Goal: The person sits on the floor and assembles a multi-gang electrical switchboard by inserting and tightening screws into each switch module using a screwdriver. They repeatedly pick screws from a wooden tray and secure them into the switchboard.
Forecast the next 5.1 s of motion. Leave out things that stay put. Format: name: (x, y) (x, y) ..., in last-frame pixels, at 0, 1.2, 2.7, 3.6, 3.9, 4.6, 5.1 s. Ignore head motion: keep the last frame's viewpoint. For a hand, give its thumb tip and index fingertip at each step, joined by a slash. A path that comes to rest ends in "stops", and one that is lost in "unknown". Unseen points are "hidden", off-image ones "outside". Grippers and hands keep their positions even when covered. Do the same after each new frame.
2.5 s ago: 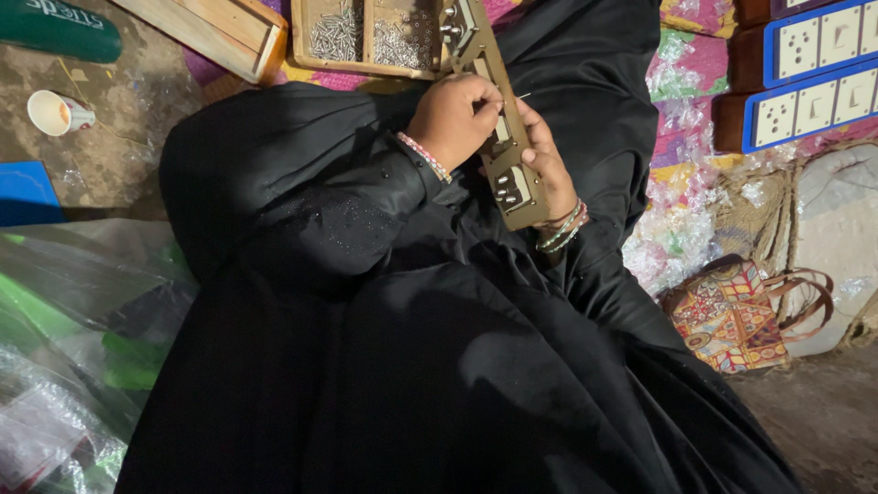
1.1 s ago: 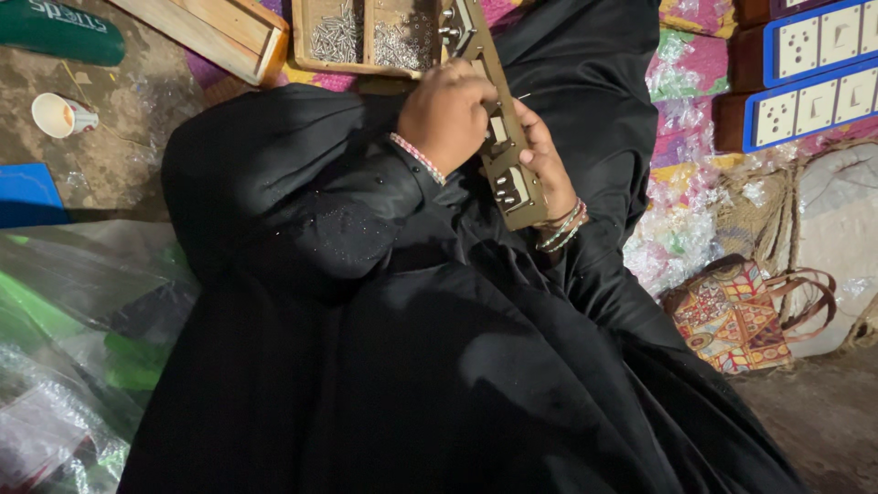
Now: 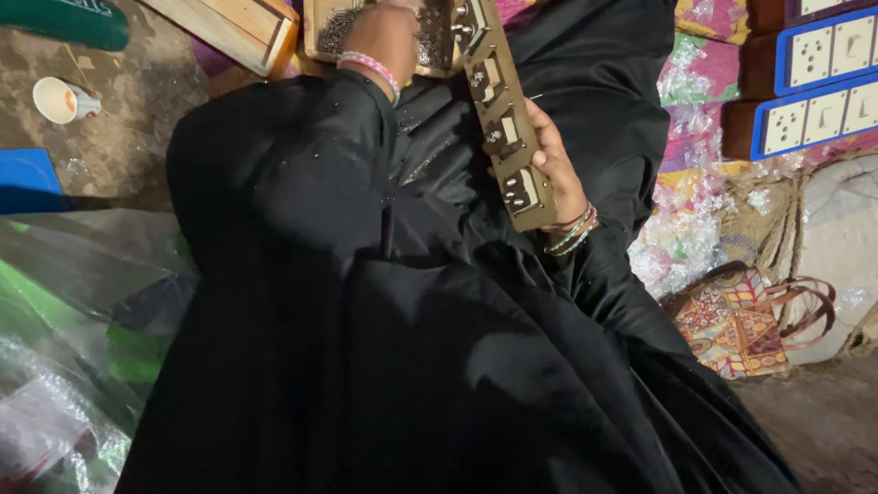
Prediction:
left hand: (413, 35)/(412, 30) (431, 29)/(432, 26) (440, 21)/(433, 25) (486, 129)/(483, 125) (488, 133)/(488, 129) (491, 133)/(488, 131) (500, 133)/(499, 129)
right hand: (534, 151)/(517, 99) (534, 148)/(515, 93) (531, 156)/(515, 92) (512, 168)/(504, 130) (517, 163)/(513, 135) (531, 159)/(513, 132) (535, 163)/(520, 131)

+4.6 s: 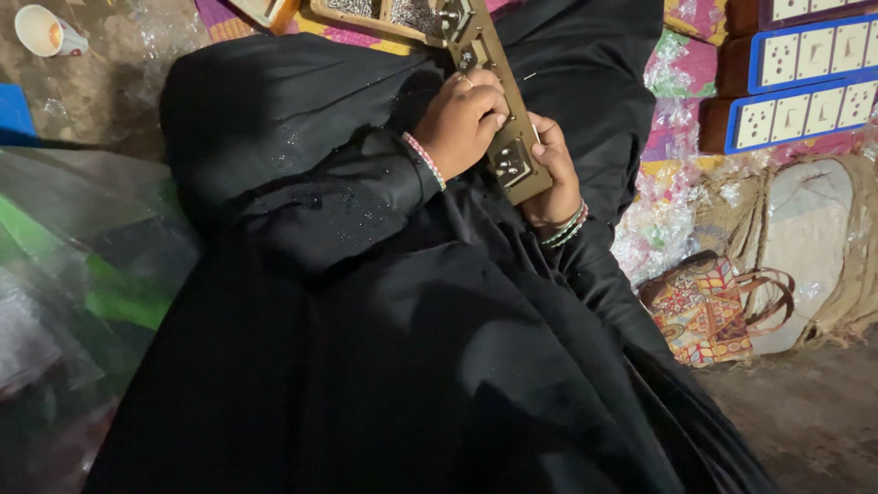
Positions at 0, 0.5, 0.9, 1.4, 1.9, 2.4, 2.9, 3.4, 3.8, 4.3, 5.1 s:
left hand: (500, 116)/(498, 114) (510, 117)/(509, 112) (522, 112)/(519, 108) (521, 117)/(517, 114) (517, 119)/(515, 114) (517, 116)/(515, 111) (514, 116)/(515, 117) (504, 117)/(512, 118) (504, 119)/(517, 117) (512, 117)/(513, 120) (501, 121)/(513, 121)

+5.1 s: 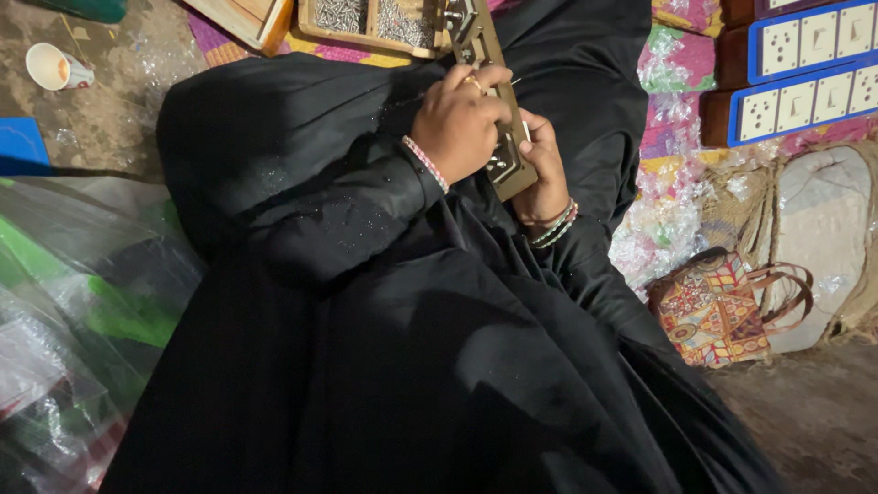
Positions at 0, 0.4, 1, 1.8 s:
left hand: (487, 120)/(499, 118) (485, 122)/(503, 119) (496, 120)/(514, 98) (493, 114)/(508, 97)
right hand: (526, 142)/(515, 113) (528, 142)/(515, 111) (504, 162)/(509, 107) (494, 157)/(505, 123)

